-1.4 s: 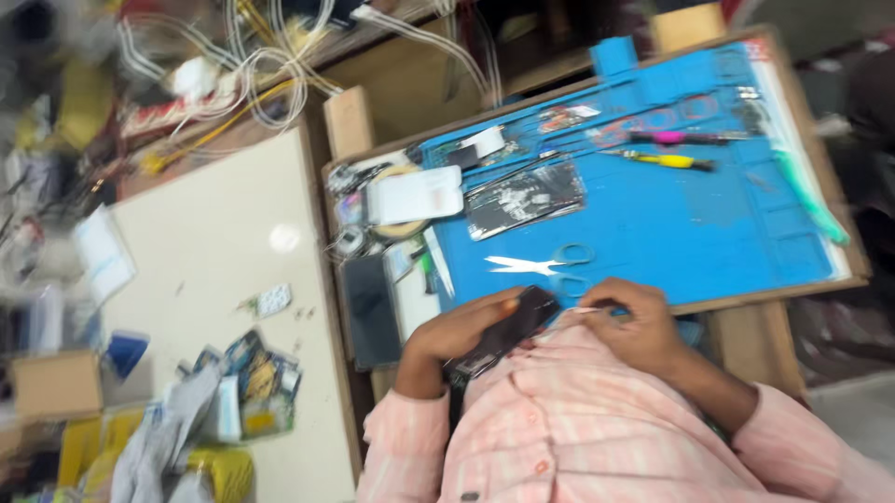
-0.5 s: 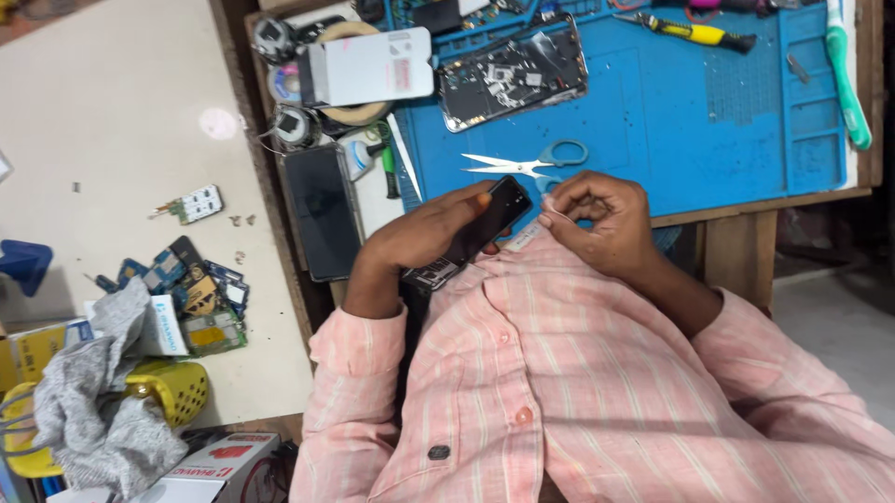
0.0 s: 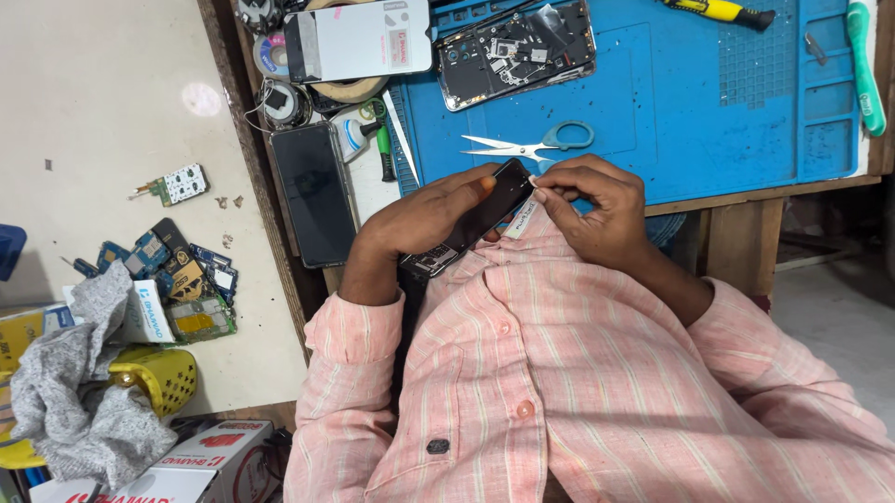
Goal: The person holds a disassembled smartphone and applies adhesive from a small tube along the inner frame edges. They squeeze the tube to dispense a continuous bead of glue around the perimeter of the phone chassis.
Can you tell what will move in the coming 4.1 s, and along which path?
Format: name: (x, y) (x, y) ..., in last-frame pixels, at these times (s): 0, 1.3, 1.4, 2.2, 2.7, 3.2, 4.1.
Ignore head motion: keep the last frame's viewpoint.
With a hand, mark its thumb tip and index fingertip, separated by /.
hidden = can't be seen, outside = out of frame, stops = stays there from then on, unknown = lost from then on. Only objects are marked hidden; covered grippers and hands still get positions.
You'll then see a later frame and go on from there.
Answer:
black phone chassis: (473, 221) (499, 216) (498, 216) (509, 204) (463, 208) (451, 189) (449, 144)
left hand: (485, 182)/(515, 181) (505, 187)/(519, 162) (507, 188)/(525, 163) (512, 188)/(528, 160) (470, 164)/(508, 150) (407, 132)/(480, 109) (370, 119)/(437, 69)
right hand: (538, 191)/(539, 179) (539, 186)/(558, 175) (539, 186)/(558, 175) (538, 186)/(563, 170) (540, 196)/(555, 182) (539, 244)/(531, 232) (588, 236)/(580, 217)

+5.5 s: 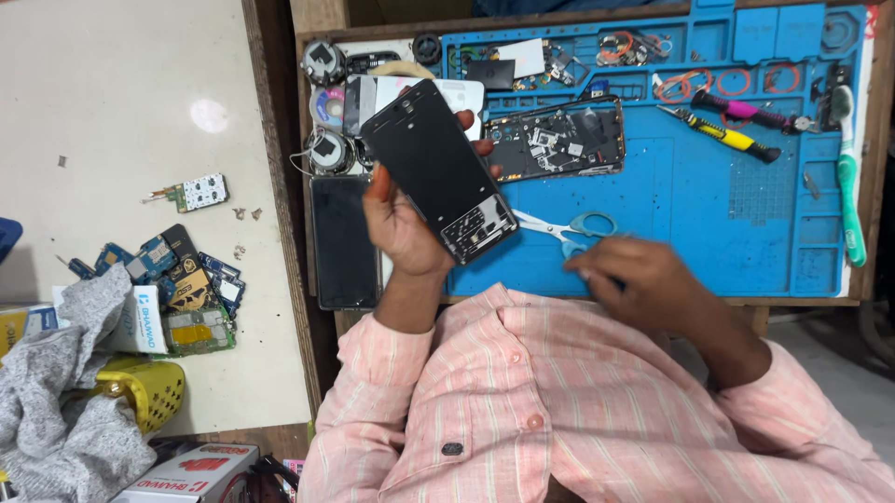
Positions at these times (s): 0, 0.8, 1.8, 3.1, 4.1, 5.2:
black phone chassis: (439, 170) (468, 174) (466, 204) (484, 228) (418, 218) (517, 208)
blue-handled scissors: (562, 231) (605, 212) (708, 191) stops
left hand: (374, 155)/(431, 102) (389, 185)/(447, 116) (412, 218)/(449, 144) (443, 224)/(483, 163) (374, 244)/(387, 165) (463, 194)/(528, 155)
right hand: (586, 273)/(574, 269) (609, 246)/(636, 207) (681, 358)/(703, 355) (693, 386)/(679, 359) (846, 123)/(842, 108) unknown

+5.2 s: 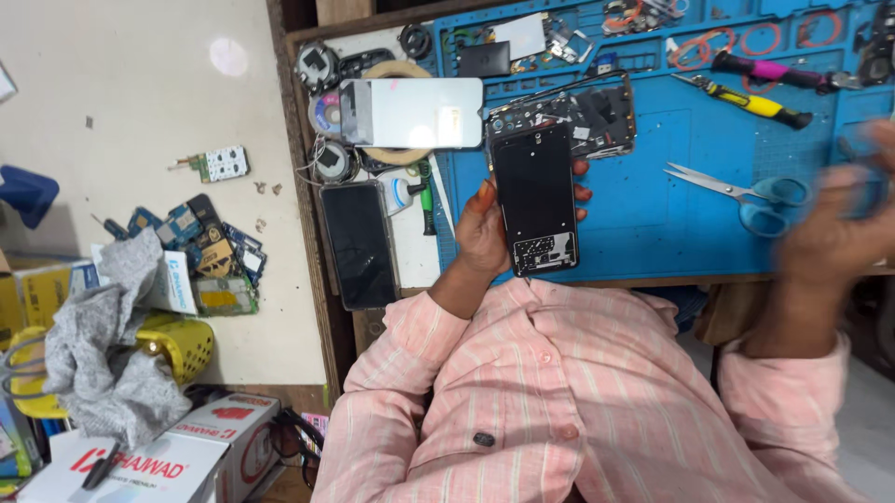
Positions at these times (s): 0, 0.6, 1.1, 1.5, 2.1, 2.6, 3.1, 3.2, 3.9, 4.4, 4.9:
black phone chassis: (537, 198) (534, 195) (533, 194) (534, 195) (531, 196) (534, 196) (541, 195) (543, 193) (540, 161) (527, 172) (541, 180)
left hand: (483, 183)/(554, 141) (461, 167)/(555, 141) (461, 167)/(557, 141) (458, 170)/(557, 144) (453, 165)/(554, 142) (460, 169)/(557, 144) (470, 171)/(559, 145) (478, 172)/(560, 140) (489, 135)/(558, 114) (485, 121)/(580, 108) (511, 125)/(592, 133)

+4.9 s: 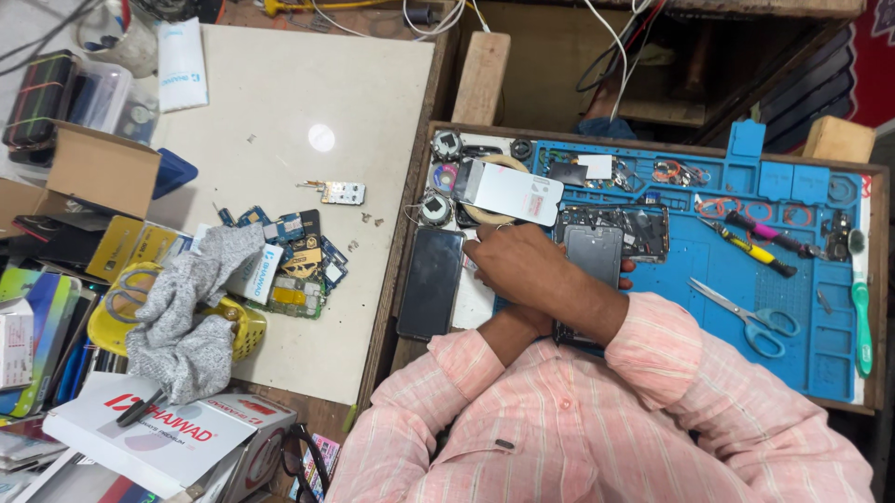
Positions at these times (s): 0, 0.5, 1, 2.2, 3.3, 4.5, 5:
black phone chassis: (590, 272) (591, 279) (578, 284) (567, 282) (547, 272) (571, 281) (575, 281)
white and blue glue tube: hidden (476, 286) (680, 271) (610, 295) (594, 283) (618, 285) (623, 286)
left hand: (575, 226)/(637, 246) (567, 246)/(619, 253) (587, 287)/(606, 249) (577, 304)/(571, 248) (555, 283)/(554, 233) (598, 295)/(587, 242) (604, 298)/(599, 244)
right hand: (481, 275)/(482, 257) (494, 315)/(494, 297) (670, 302)/(698, 277) (631, 314)/(619, 321) (616, 305)/(616, 304) (641, 307)/(634, 297) (646, 304)/(649, 298)

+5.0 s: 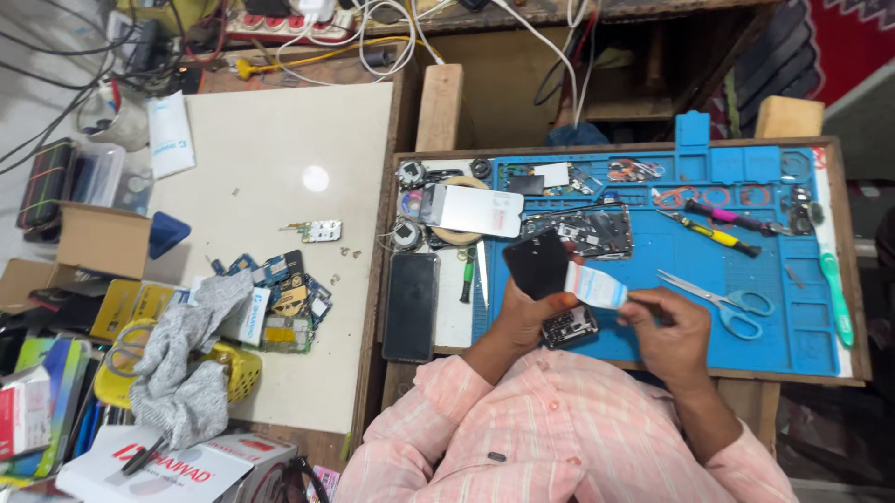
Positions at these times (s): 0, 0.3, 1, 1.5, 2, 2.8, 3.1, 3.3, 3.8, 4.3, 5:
white and blue glue tube: (594, 286) (591, 283) (583, 284) (581, 290) (586, 302) (588, 293) (593, 297) (590, 296) (597, 296) (595, 305) (589, 284)
left hand: (577, 301)/(569, 249) (571, 294)/(564, 245) (562, 290)/(555, 245) (559, 293)/(555, 248) (572, 315)/(563, 257) (576, 310)/(559, 253) (580, 315)/(564, 257) (580, 315)/(563, 257) (585, 319)/(566, 259) (586, 328)/(572, 266) (573, 294)/(557, 252)
right hand: (625, 302)/(628, 295) (620, 304)/(631, 284) (610, 308)/(621, 297) (613, 311)/(613, 303) (621, 307)/(593, 330) (619, 306)/(614, 298) (625, 298)/(617, 302) (618, 307)/(619, 302) (637, 291)/(631, 284) (621, 301)/(609, 292) (615, 305)/(624, 289)

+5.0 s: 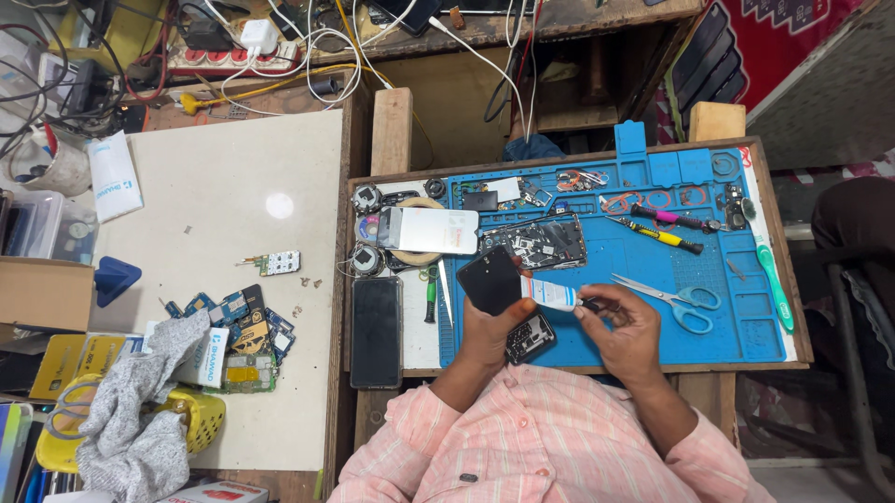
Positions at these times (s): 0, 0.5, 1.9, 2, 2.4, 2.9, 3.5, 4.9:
black phone chassis: (505, 305) (508, 307) (483, 300) (482, 302) (478, 307) (492, 309) (500, 304) (462, 299)
white and blue glue tube: (550, 293) (553, 296) (513, 288) (516, 293) (514, 302) (534, 304) (547, 299) (494, 288)
small black glue cap: (592, 303) hidden hidden hidden (703, 280) stops
left hand: (534, 305)/(516, 264) (535, 303)/(525, 266) (489, 299)/(483, 257) (492, 308)/(483, 258) (494, 320)/(479, 267) (519, 328)/(501, 272) (535, 323)/(517, 268) (464, 284)/(463, 251)
right hand: (577, 312)/(583, 295) (588, 317)/(586, 313) (701, 284)/(693, 274) (680, 283)/(675, 277) (573, 321)/(573, 302) (580, 310)/(579, 299) (584, 308)/(586, 301) (549, 309)/(550, 306)

